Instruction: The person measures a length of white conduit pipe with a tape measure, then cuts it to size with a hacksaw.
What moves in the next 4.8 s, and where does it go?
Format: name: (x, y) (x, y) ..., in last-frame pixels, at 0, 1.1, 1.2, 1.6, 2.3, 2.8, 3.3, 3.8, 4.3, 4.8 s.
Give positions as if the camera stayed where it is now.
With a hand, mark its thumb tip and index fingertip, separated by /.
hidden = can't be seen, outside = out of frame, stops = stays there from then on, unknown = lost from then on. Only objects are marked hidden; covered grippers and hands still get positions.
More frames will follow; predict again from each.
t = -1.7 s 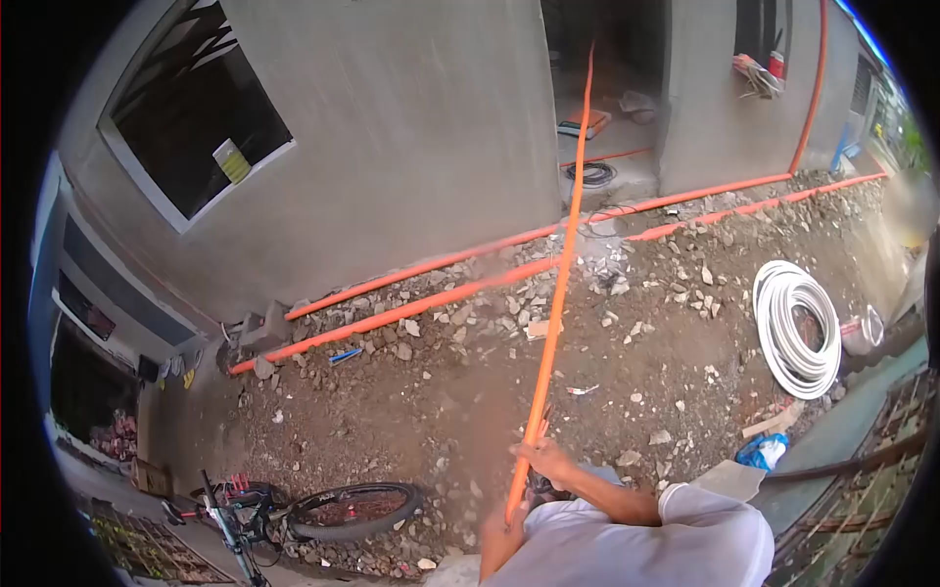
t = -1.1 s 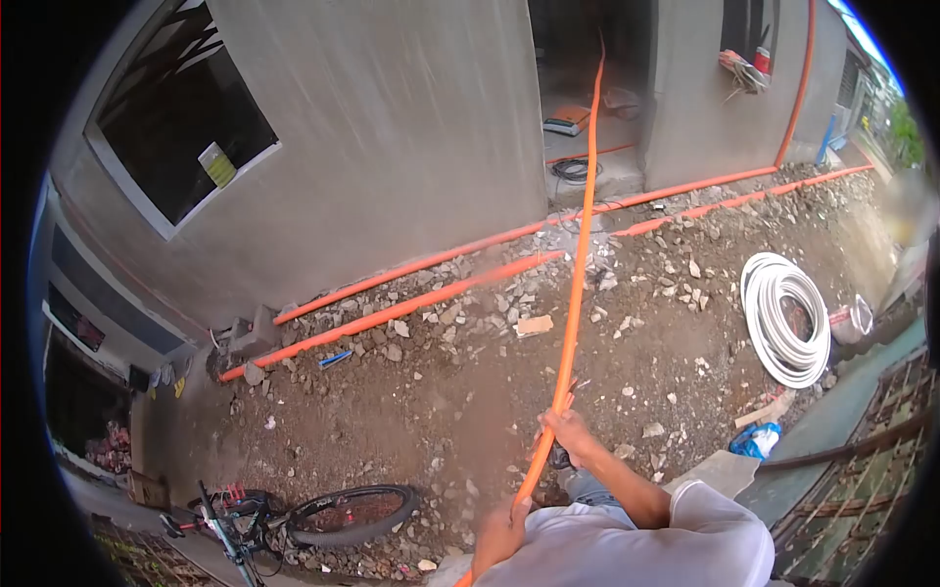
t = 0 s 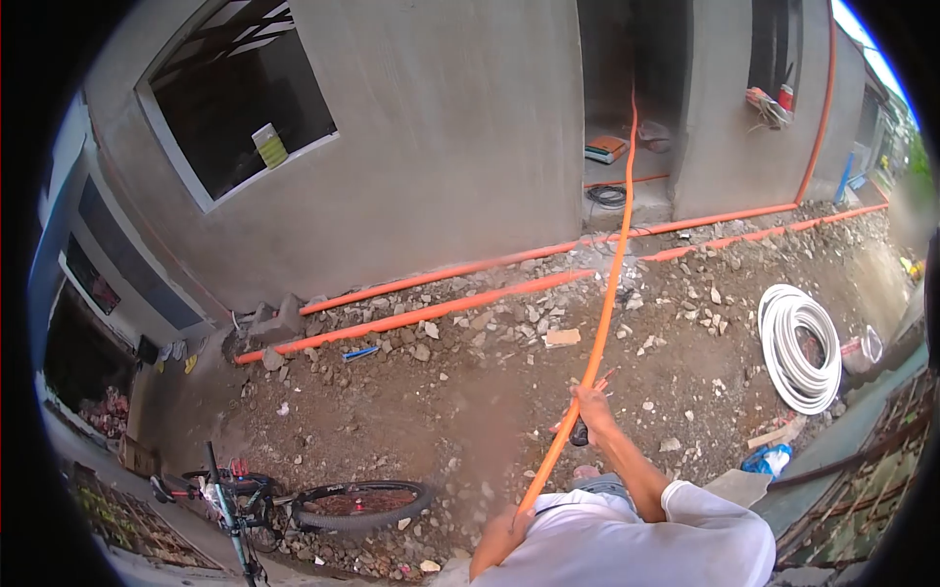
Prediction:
orange flexible conduit: (614, 279) (602, 293) (605, 296) (605, 300) (609, 296) (617, 298) (594, 303) (617, 291) (607, 301) (598, 302)
black tape measure: (579, 433) (569, 452) (569, 448) (563, 451) (569, 449) (562, 454) (557, 456) (576, 459) (558, 472) (563, 464)
orange-handled pliers: (599, 389) (590, 409) (590, 399) (585, 402) (591, 400) (585, 410) (576, 402) (596, 408) (575, 424) (580, 413)
left hand: (528, 508)/(521, 511) (520, 525)/(515, 522) (521, 525)/(514, 526) (527, 526)/(519, 524) (533, 523)/(523, 521) (523, 522)/(511, 521) (513, 528)/(508, 537) (537, 522)/(531, 518) (518, 531)/(508, 534) (526, 530)/(518, 532)
right hand: (573, 388)/(573, 399) (565, 409)/(565, 415) (565, 407)/(565, 412) (560, 406)/(561, 413) (564, 403)/(564, 411) (558, 414)/(560, 422) (550, 412)/(553, 418) (569, 415)/(570, 422) (547, 426)/(549, 433) (556, 418)/(558, 426)

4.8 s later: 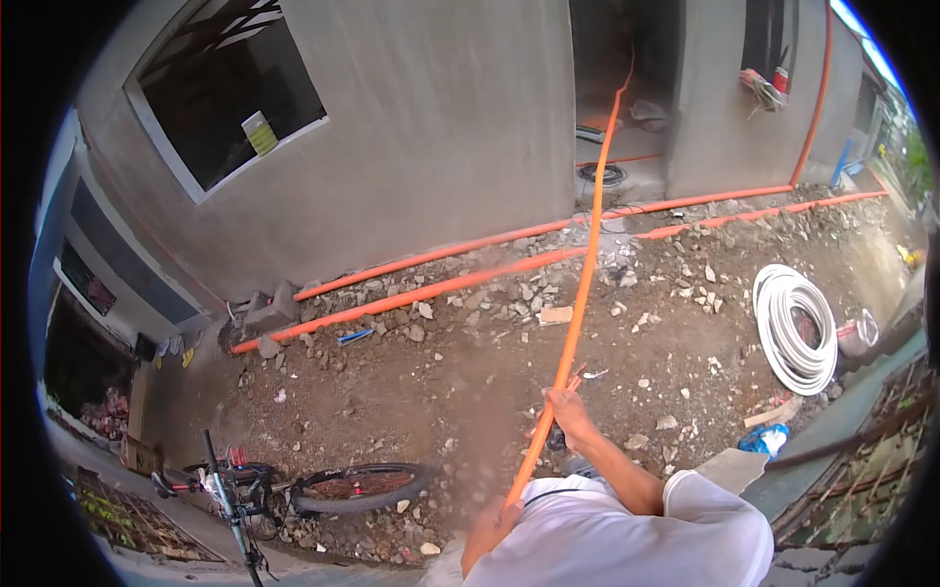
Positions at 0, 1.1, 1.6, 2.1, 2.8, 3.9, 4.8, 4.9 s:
orange flexible conduit: (587, 271) (610, 261) (603, 259) (621, 261) (582, 274) (547, 320) (456, 324) (451, 317)
black tape measure: (557, 437) (558, 420) (557, 418) (564, 409) (555, 430) (532, 436) (494, 356) (497, 344)
orange-handled pliers: (573, 384) (579, 369) (579, 367) (588, 359) (574, 376) (547, 389) (485, 331) (491, 319)
left hand: (520, 505)/(512, 508) (523, 483)/(516, 482) (521, 479)/(513, 482) (530, 476)/(523, 475) (520, 489)/(509, 497) (489, 486)/(481, 468) (464, 426)/(435, 417) (450, 423)/(424, 417)
right hand: (549, 391)/(551, 398) (555, 375)/(554, 381) (554, 375)/(554, 383) (563, 362)/(563, 371) (545, 382)/(546, 389) (522, 392)/(523, 403) (521, 311)/(517, 336) (523, 305)/(518, 329)

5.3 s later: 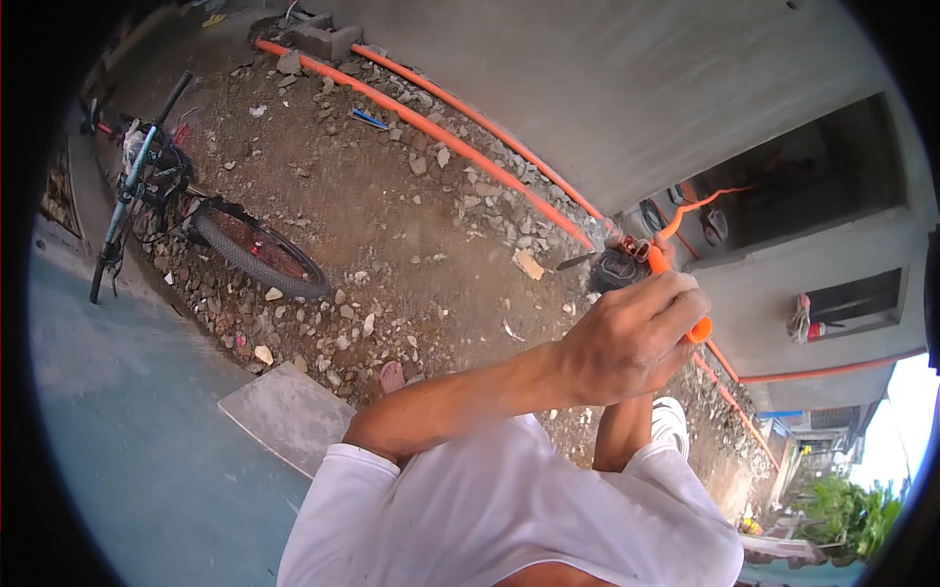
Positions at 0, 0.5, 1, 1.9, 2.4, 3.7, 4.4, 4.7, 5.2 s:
orange flexible conduit: (670, 230) (708, 229) (736, 255) (745, 257) (724, 277) (729, 206) (719, 275) (680, 190) (688, 233)
black tape measure: (614, 271) (632, 263) (640, 270) (638, 320) (606, 351) (589, 384) (605, 379) (594, 372) (600, 384)
orange-handled pliers: (633, 248) (655, 249) (659, 249) (644, 304) (605, 329) (597, 362) (615, 359) (603, 353) (613, 362)
left hand: (692, 332)/(699, 312) (684, 322)/(695, 289) (665, 310)/(669, 302) (619, 327)/(610, 316) (566, 357)/(552, 339) (607, 303)/(579, 300) (565, 294)/(538, 303) (556, 332)/(529, 326) (579, 302)/(560, 301)
right hand: (691, 275)/(663, 279) (706, 271)/(675, 270) (696, 239)/(667, 236) (673, 273)/(657, 274) (624, 300)/(616, 304) (629, 340)/(603, 343) (646, 339)/(623, 339) (640, 338)/(612, 341) (653, 348)/(625, 350)

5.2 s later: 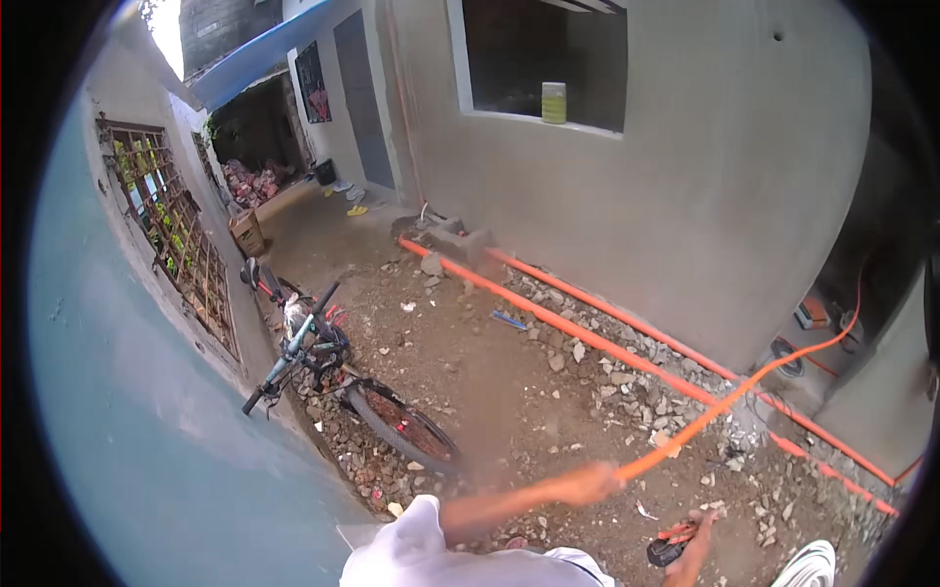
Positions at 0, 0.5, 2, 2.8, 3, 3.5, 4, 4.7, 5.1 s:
orange flexible conduit: (734, 395) (731, 392) (775, 422) (781, 424) (769, 419) (799, 418) (780, 424) (745, 465) (780, 437)
red electrical wires: hidden hidden hidden (671, 430) (630, 446) (699, 474) (598, 525) (623, 526) (696, 492)
black tape measure: (664, 552) (668, 536) (670, 509) (694, 476) (675, 487) (703, 473) (613, 553) (600, 569) (612, 570)
orange-handled pliers: (680, 531) (680, 517) (707, 472) (704, 458) (682, 468) (712, 458) (602, 539) (598, 554) (628, 553)
left hand: (624, 482)/(612, 483) (639, 486)/(626, 482) (632, 492)/(632, 503) (600, 484)/(596, 456) (659, 467)/(656, 455) (662, 442)/(661, 461) (599, 462)/(591, 486) (687, 497)/(682, 507) (699, 491)/(694, 490)
right hand: (721, 512)/(695, 518) (721, 493)/(693, 496) (687, 460)/(681, 472) (722, 439)/(714, 444) (702, 447)/(696, 452) (727, 436)/(718, 439) (616, 508)/(605, 521) (625, 526)/(604, 535) (648, 531)/(628, 537)

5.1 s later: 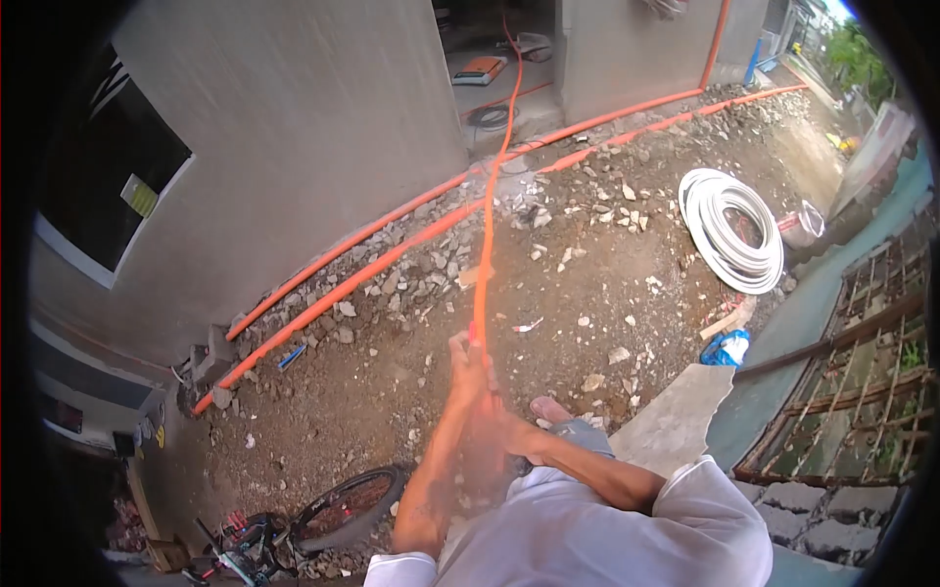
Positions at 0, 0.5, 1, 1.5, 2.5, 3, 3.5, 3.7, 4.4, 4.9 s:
orange flexible conduit: (489, 213) (496, 205) (512, 203) (496, 216) (312, 344) (321, 377) (331, 407) (334, 416) (458, 300) (478, 278)
red electrical wires: (476, 340) (501, 322) (494, 318) (416, 313) outside outside outside outside (400, 299) (457, 383)
black tape measure: (508, 463) (517, 451) (526, 439) (497, 442) (366, 570) hidden hidden hidden hidden (456, 532)
orange-handled pliers: (501, 436) (524, 399) (508, 414) (474, 428) (341, 566) (343, 556) (345, 545) (346, 542) (398, 536) (434, 530)
left hand: (476, 339)/(475, 340) (512, 331)/(502, 338) (503, 339)/(507, 349) (435, 360)/(439, 366) outside unknown
right hand: (479, 418)/(480, 430) (494, 413)/(497, 412) (484, 400)/(484, 409) (459, 388)/(459, 417) (306, 537)/(332, 553) unknown

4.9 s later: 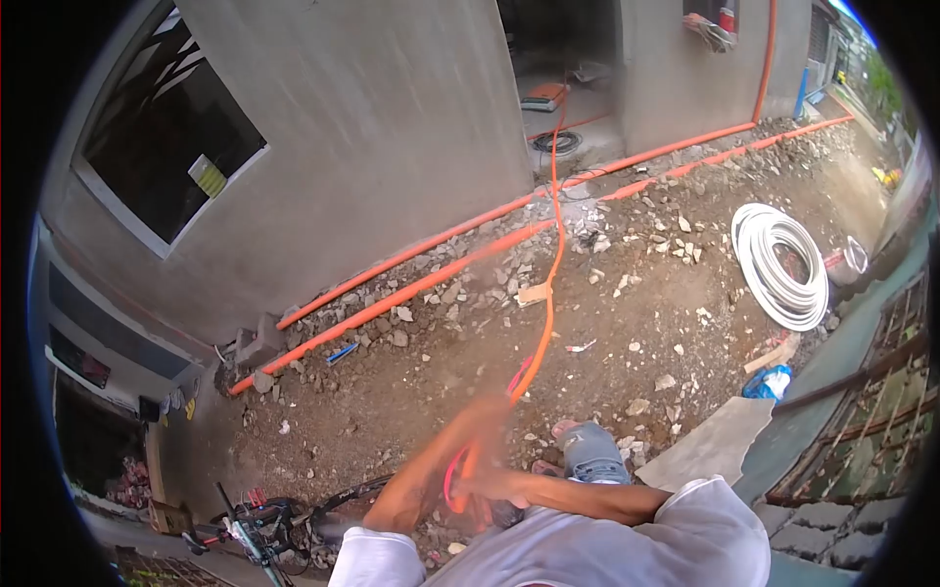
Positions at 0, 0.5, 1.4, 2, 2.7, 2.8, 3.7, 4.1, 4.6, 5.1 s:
orange flexible conduit: (552, 276) (508, 320) (533, 289) (539, 269) (564, 155) stops
red electrical wires: (517, 379) (468, 472) (482, 424) (400, 388) (523, 234) (523, 234) hidden hidden hidden hidden
black tape measure: (504, 512) (510, 484) (614, 384) (663, 323) (641, 277) (657, 260) (723, 163) (742, 145) (763, 181) (762, 177)
orange-handled pliers: (482, 508) (489, 474) (601, 362) (653, 296) (618, 234) (613, 209) (705, 156) (728, 135) (739, 136) (741, 181)
left hand: (507, 395)/(509, 400) (499, 385)/(501, 391) (488, 440)/(486, 462) (403, 418)/(384, 406) (611, 215)/(623, 227) (604, 187)/(614, 198) (717, 157)/(714, 160) (733, 139)/(732, 141) (748, 140)/(744, 141) (747, 186)/(745, 188)
right hand: (450, 491)/(457, 501) (466, 446)/(475, 465) (485, 441)/(492, 453) (665, 278)/(645, 284) (640, 242)/(638, 243) (674, 238)/(658, 242) (723, 150)/(716, 159) (747, 134)/(748, 141) (765, 182)/(762, 183) (765, 183)/(762, 182)

